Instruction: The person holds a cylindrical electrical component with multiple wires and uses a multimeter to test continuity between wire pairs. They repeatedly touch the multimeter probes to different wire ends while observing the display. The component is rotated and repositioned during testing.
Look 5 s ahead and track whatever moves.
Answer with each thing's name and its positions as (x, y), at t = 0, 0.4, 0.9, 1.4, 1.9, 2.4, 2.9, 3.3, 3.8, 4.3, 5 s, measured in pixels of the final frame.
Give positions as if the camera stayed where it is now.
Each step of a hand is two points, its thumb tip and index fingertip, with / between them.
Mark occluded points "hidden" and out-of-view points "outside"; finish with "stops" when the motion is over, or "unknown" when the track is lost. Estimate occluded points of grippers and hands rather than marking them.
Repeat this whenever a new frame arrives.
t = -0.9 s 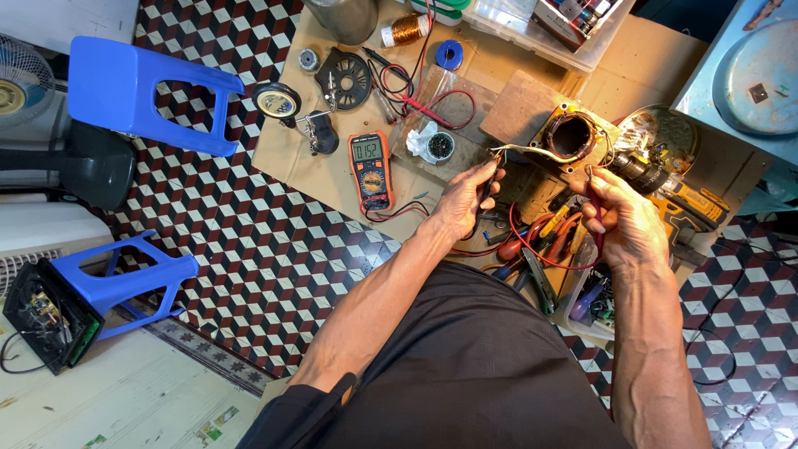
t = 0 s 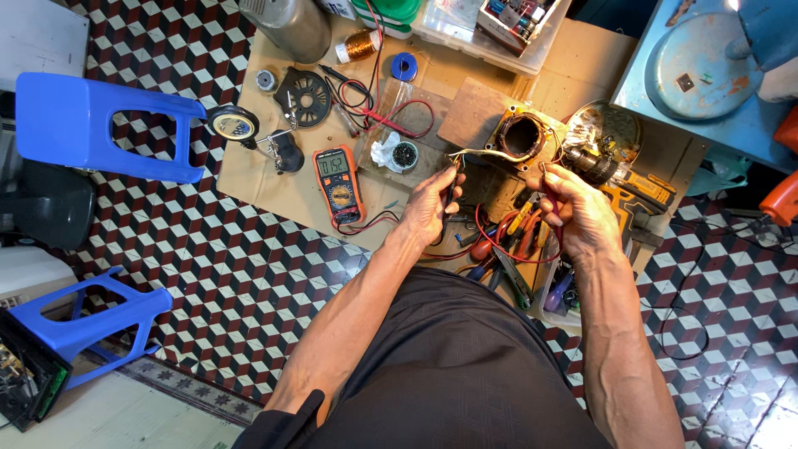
black multimeter probe: (448, 197) (451, 190) (453, 187) (453, 188) (454, 189) (450, 186) (444, 184) (444, 184) (443, 182) (439, 171) (440, 175)
red multimeter probe: (552, 202) (553, 191) (550, 187) (551, 188) (550, 188) (549, 186) (547, 186) (545, 186) (545, 186) (542, 182) (551, 192)
left hand: (450, 172)/(456, 170) (452, 167)/(457, 166) (453, 164)/(460, 163) (454, 164)/(459, 161) (457, 166)/(462, 165) (452, 163)/(456, 158) (446, 156)/(456, 149) stops

